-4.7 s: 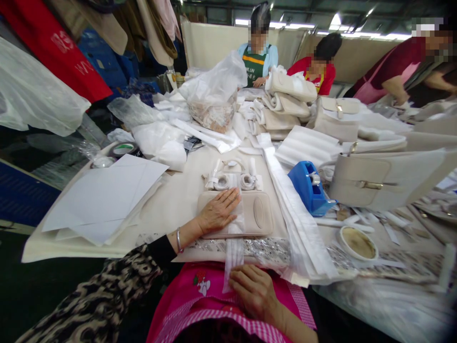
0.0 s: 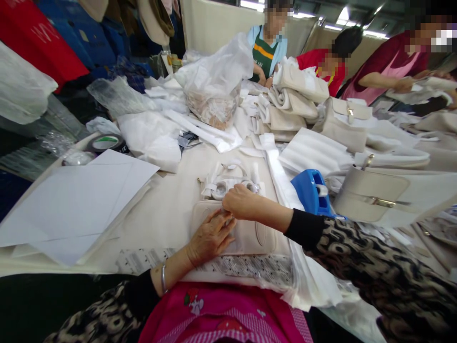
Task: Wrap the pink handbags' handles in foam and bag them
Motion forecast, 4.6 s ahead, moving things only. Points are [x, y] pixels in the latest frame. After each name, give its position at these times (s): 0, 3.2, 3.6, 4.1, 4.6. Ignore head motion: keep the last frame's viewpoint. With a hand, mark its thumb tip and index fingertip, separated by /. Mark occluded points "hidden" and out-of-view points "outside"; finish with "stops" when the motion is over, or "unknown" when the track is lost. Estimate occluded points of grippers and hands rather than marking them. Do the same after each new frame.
pale pink handbag: [234, 227] [250, 220] [240, 226] [233, 226] [236, 226]
translucent wrapping strip: [234, 224] [242, 210] [236, 223] stops
left hand: [232, 237]/[237, 223] [246, 233]/[258, 221] [220, 236]/[226, 212] [196, 233]/[193, 214] [204, 224]/[194, 214]
right hand: [230, 208]/[231, 211] [442, 203]/[429, 193] [257, 224]/[275, 206] [258, 219]/[262, 211] [260, 223]/[264, 214]

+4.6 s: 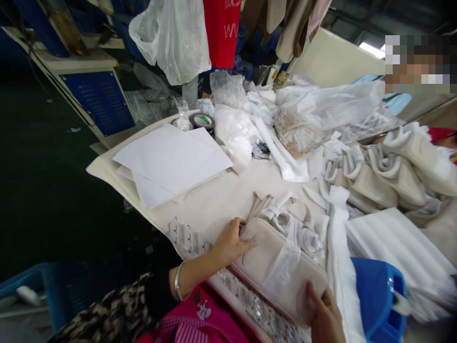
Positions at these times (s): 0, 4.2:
pale pink handbag: [282, 267] [301, 227]
left hand: [257, 244]/[247, 226] [320, 273]/[315, 259]
right hand: [309, 284]/[311, 273] [381, 258]/[361, 250]

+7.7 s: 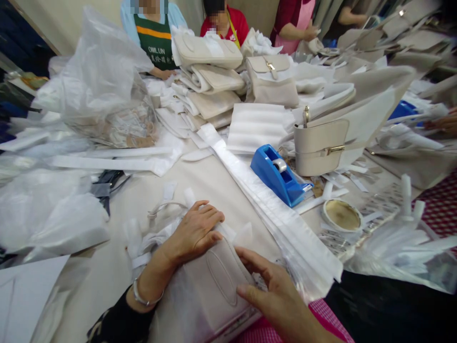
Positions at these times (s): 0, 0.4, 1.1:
pale pink handbag: [204, 289] [208, 279] [215, 267]
left hand: [223, 238]/[225, 226] [225, 247]/[225, 223] [228, 255]/[228, 242]
right hand: [240, 288]/[229, 253] [245, 301]/[229, 258] [238, 265]/[224, 248]

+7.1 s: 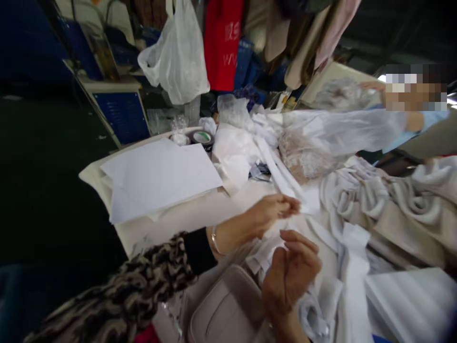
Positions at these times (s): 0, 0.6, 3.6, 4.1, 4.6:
pale pink handbag: [239, 310] outside hidden hidden [256, 303]

